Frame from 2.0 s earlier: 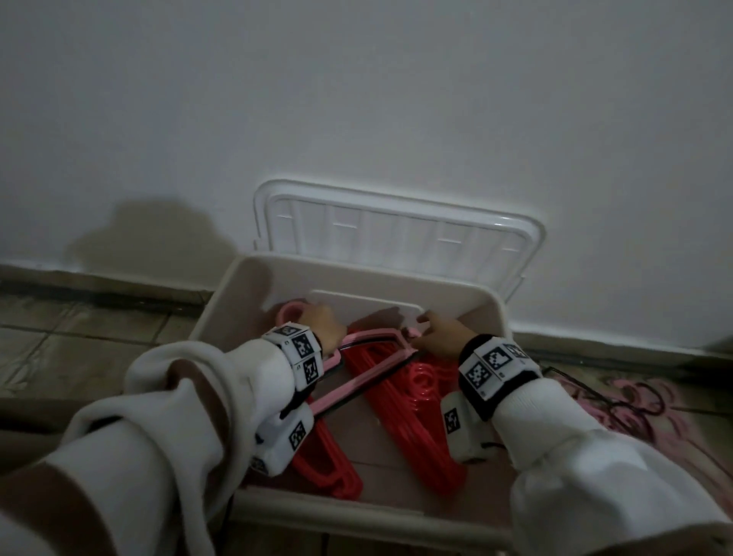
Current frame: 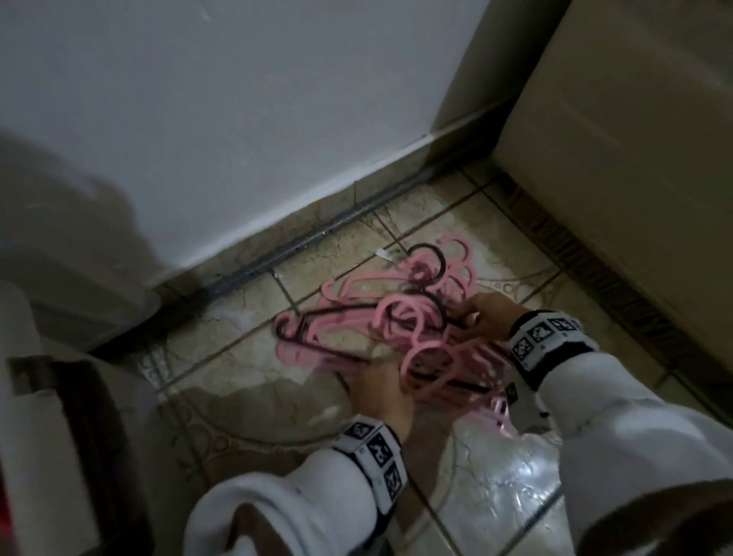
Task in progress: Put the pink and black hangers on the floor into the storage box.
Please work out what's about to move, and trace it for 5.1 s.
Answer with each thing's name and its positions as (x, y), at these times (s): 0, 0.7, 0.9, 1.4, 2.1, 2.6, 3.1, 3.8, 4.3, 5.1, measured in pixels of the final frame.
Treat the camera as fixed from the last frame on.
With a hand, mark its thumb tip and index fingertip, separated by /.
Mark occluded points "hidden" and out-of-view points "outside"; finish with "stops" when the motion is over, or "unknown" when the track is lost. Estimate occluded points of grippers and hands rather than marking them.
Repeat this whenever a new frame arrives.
bunch of pink and black hangers: (407, 338) (407, 376) (406, 377) (431, 303) outside outside outside stops
pink hanger: hidden hidden hidden (350, 403) (350, 403) (350, 403) (350, 403) (350, 403) (371, 369) (330, 337)
left hand: (400, 379)/(400, 368) (371, 382)/(360, 381) (373, 357)/(363, 361) (380, 286)/(380, 270) unknown
right hand: (458, 329)/(446, 318) (424, 371)/(442, 313) (426, 354)/(441, 306) (464, 277)/(491, 191) unknown

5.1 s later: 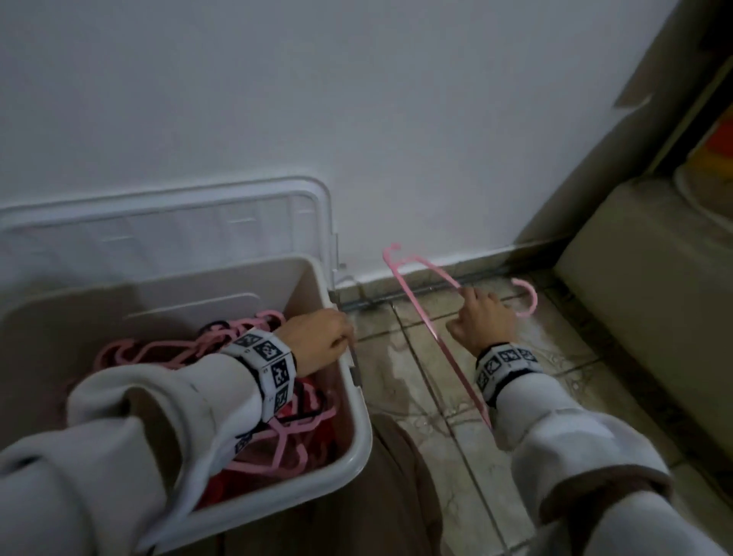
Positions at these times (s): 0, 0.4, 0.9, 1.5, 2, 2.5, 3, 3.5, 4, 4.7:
bunch of pink and black hangers: (218, 361) (218, 361) (218, 361) (212, 403) (211, 397) (209, 408) (199, 404) (192, 394) (200, 374) (187, 366)
pink hanger: (456, 321) (284, 266) (165, 412) hidden hidden hidden hidden hidden hidden hidden
left hand: (344, 336)/(351, 343) (181, 339)/(195, 336) (17, 378)/(29, 382) (118, 368)/(128, 374) (119, 372)/(140, 367) (135, 362)/(154, 360) (77, 331)/(102, 328) (22, 314)/(53, 310) (64, 309)/(87, 314) (113, 321)/(111, 340)
right hand: (454, 319)/(461, 291) (277, 254)/(276, 214) (188, 338)/(197, 325) (211, 358)/(222, 343) (220, 357)/(231, 350) (190, 362)/(199, 374) (226, 311)/(237, 309) (222, 376)/(231, 366) (265, 314)/(258, 324) (174, 310)/(184, 304)

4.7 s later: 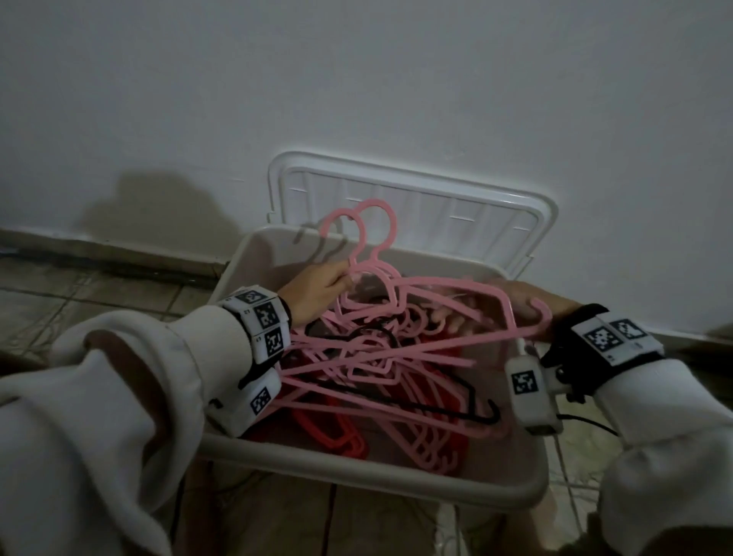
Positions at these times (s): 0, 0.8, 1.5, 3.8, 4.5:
bunch of pink and black hangers: (384, 332) (364, 310) (338, 294) (337, 293) (383, 319)
left hand: (356, 274)/(350, 289) (339, 262)/(345, 256) (306, 245)/(311, 250) (308, 253)/(316, 250) (373, 274)/(382, 276)
right hand: (455, 294)/(433, 286) (469, 292)/(460, 286) (430, 330)/(414, 322) (413, 332)/(400, 324) (502, 299)/(492, 310)

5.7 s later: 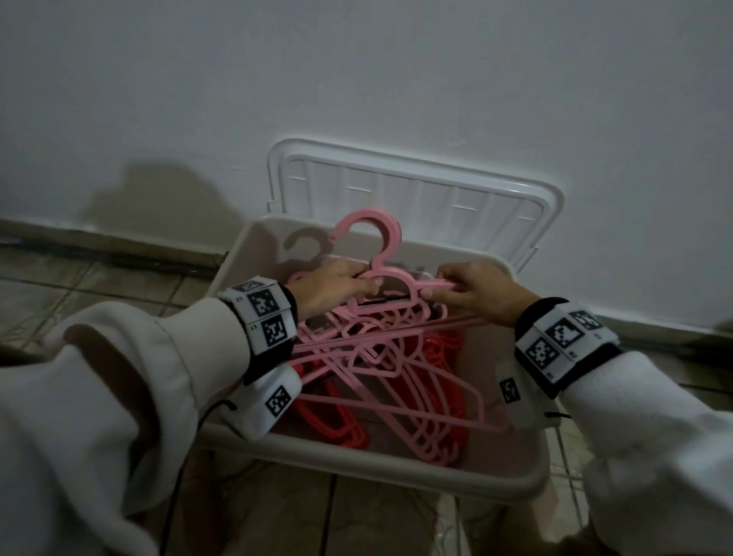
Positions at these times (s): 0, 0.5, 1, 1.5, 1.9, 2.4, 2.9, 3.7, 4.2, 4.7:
bunch of pink and black hangers: (384, 304) (353, 288) (334, 281) (330, 272) (352, 268) (346, 291) (340, 269) (330, 268) (328, 266) (328, 249)
pink hanger: hidden (382, 384) (369, 376) (375, 360) (441, 329) (375, 304) (345, 257) hidden hidden hidden
left hand: (381, 281)/(381, 291) (346, 243)/(358, 262) (329, 242)/(335, 260) (327, 231)/(333, 253) (344, 229)/(351, 250) (371, 272)/(377, 264) (357, 263)/(357, 257) (333, 246)/(335, 250) (336, 246)/(336, 249) (316, 222)/(323, 230)
right hand: (422, 290)/(448, 297) (441, 260)/(445, 255) (394, 363)/(403, 347) (430, 326)/(430, 336) (472, 300)/(469, 310) (392, 251)/(377, 247) (363, 228)/(360, 225) (371, 334)/(398, 317) (399, 317)/(406, 316) (411, 289)/(406, 275)

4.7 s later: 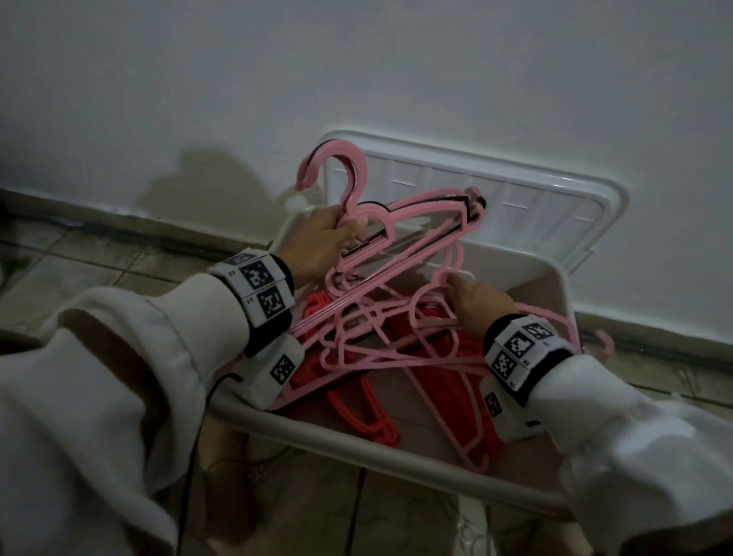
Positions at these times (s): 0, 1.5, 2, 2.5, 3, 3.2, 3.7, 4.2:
bunch of pink and black hangers: (372, 243) (396, 266) (399, 271) (417, 279) (428, 283) (426, 288) (410, 279) (379, 235)
left hand: (362, 215)/(368, 224) (400, 249)/(418, 254) (393, 281)/(403, 272) (420, 270)/(414, 242) (391, 275)/(384, 284) (389, 281)/(392, 281) (398, 259)/(393, 249) (352, 221)/(345, 219)
right hand: (453, 288)/(448, 274) (440, 259)/(426, 258) (413, 261)/(424, 252) (430, 248)/(432, 239) (434, 242)/(443, 233) (433, 246)/(442, 237) (408, 246)/(417, 224) (452, 306)/(460, 315)

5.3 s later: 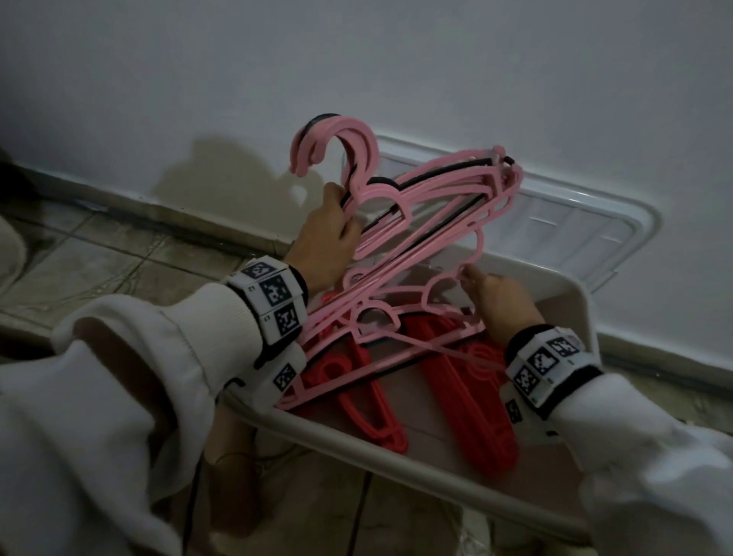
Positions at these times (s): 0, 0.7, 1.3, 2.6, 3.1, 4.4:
bunch of pink and black hangers: (384, 229) (401, 233) (429, 263) (416, 259) (406, 248) (390, 232)
pink hanger: (447, 315) (564, 284) (490, 283) (478, 292) (452, 280) (531, 346)
left hand: (357, 211)/(350, 208) (376, 222)/(369, 216) (431, 256)/(444, 251) (405, 261)/(416, 259) (407, 246)/(403, 253) (377, 223)/(372, 232)
right hand: (467, 287)/(459, 269) (530, 244)/(506, 247) (453, 255)/(461, 240) (454, 266)/(448, 239) (440, 242)/(447, 225) (495, 299)/(505, 304)

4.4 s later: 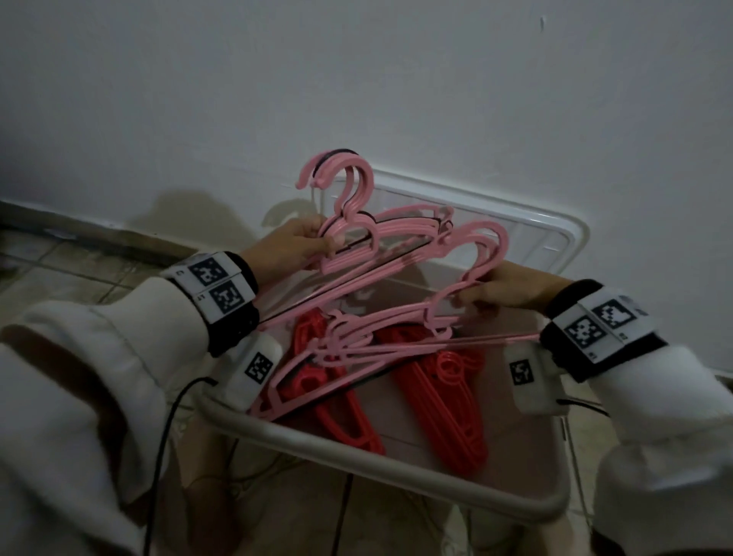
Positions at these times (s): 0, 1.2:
bunch of pink and black hangers: (355, 246) (315, 224)
left hand: (343, 239)/(338, 246) (303, 218)/(295, 222)

